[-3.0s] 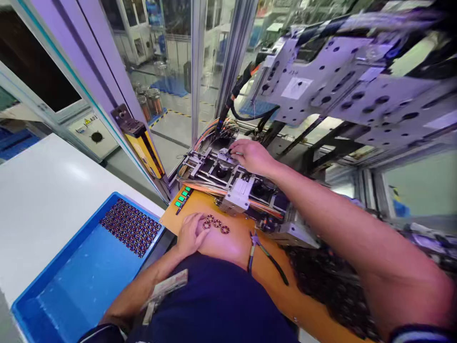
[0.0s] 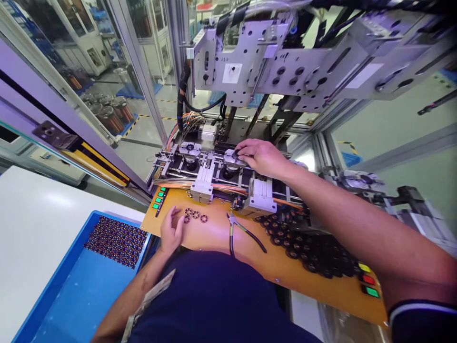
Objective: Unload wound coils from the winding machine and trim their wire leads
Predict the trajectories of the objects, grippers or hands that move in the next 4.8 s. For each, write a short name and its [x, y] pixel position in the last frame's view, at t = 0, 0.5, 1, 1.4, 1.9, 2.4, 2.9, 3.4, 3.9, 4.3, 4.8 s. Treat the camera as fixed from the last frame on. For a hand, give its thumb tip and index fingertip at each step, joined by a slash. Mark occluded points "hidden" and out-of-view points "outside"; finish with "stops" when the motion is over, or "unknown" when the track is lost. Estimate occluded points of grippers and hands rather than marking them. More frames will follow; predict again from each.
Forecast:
unwound black stator core: hidden hidden hidden hidden hidden [262, 248] [304, 173] [296, 159] stops
left hand: [183, 217]/[176, 207] [184, 216]/[179, 206] [185, 217]/[180, 207] [185, 217]/[179, 207] [201, 223]/[201, 213] [266, 261]/[270, 243] [214, 228]/[214, 217] [198, 229]/[196, 222] [202, 228]/[200, 222] [196, 225]/[204, 223] [237, 239]/[239, 231]
right hand: [240, 156]/[234, 159] [238, 155]/[237, 159] [248, 162]/[235, 158] [288, 176]/[282, 153] [280, 243]/[276, 239] [267, 256]/[264, 252] [302, 182]/[296, 182] [298, 162]/[294, 163] [307, 175]/[289, 166] [373, 241]/[379, 223] [298, 255]/[291, 252]

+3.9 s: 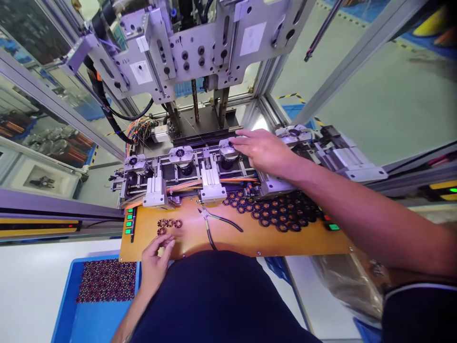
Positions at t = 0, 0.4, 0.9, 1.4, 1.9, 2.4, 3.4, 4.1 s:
unwound black stator core: hidden hidden [260, 226] [221, 250] [292, 130] [296, 127] [291, 130] [291, 134]
left hand: [173, 243]/[172, 236] [163, 245]/[174, 236] [202, 242]/[204, 232] [218, 257]/[223, 240] [176, 238]/[176, 226] [184, 240]/[183, 231] [187, 239]/[187, 232] [184, 244]/[184, 238]
right hand: [246, 153]/[229, 151] [299, 201]/[293, 186] [262, 231]/[257, 230] [225, 258]/[218, 255] [298, 135]/[295, 137] [301, 127]/[292, 130] [318, 137]/[287, 136] [312, 140]/[288, 133]

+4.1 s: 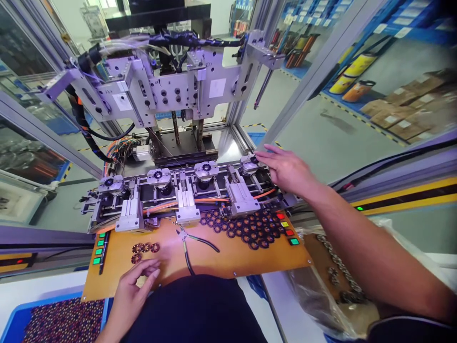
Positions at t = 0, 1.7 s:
right hand: [269, 168]/[251, 161] [222, 178]/[206, 174]

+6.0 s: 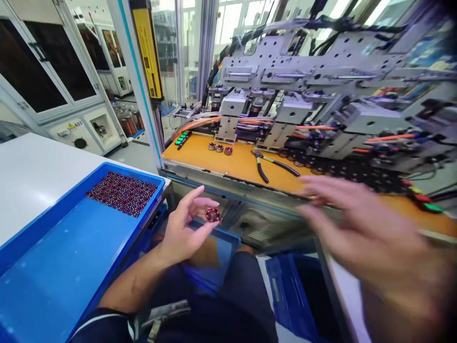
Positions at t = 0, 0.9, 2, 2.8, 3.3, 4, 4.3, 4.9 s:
red wire wound coil: [213, 215] [231, 282] [236, 260] [243, 260] [248, 274] [247, 277] [248, 279] [245, 274]
left hand: [216, 225]/[204, 189] [240, 297]/[230, 249] [242, 275]/[235, 231] [248, 277]/[241, 250] [249, 292]/[251, 264] [249, 294]/[249, 267] stops

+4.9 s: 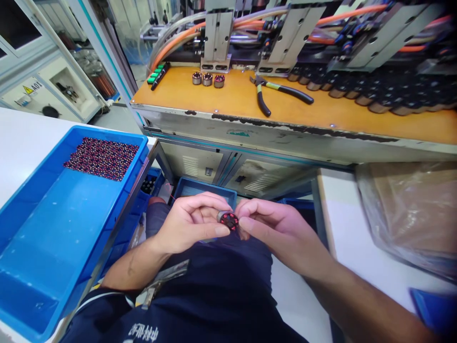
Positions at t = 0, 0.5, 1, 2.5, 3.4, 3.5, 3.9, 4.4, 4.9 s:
red wire wound coil: [228, 220] [228, 222] [232, 230] [234, 235] [230, 235] [231, 237] [228, 240] [232, 242] [231, 243]
left hand: [232, 238]/[231, 212] [231, 235]/[230, 213] [232, 241]/[234, 220] [231, 248]/[236, 223] [227, 246]/[230, 227] [226, 247]/[230, 229] [226, 254]/[234, 228] [231, 268]/[238, 232] [228, 260]/[238, 237]
right hand: [236, 219]/[241, 230] [240, 220]/[243, 237] [247, 223]/[251, 230] [245, 223]/[251, 238] [238, 228]/[246, 240] [239, 230]/[247, 245] [240, 240]/[247, 255] [243, 252]/[252, 269] [262, 248]/[247, 245]

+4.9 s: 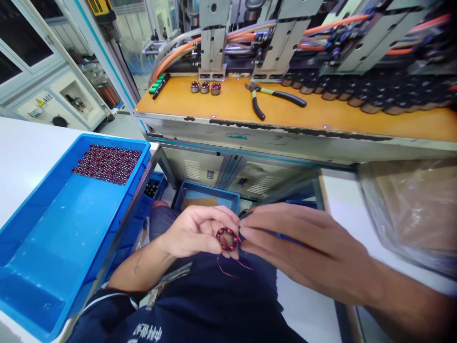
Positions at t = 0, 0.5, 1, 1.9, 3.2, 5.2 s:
red wire wound coil: [227, 239] [229, 239] [232, 227] [235, 223] [240, 228] [241, 224]
left hand: [224, 254]/[234, 233] [226, 254]/[236, 231] [233, 251]/[236, 210] [232, 249]/[223, 235] [231, 219]/[242, 211] [230, 239]/[239, 218]
right hand: [258, 244]/[242, 241] [249, 242]/[242, 246] [246, 225]/[241, 231] [250, 222]/[250, 226] [254, 224]/[251, 229] [257, 235]/[255, 238]

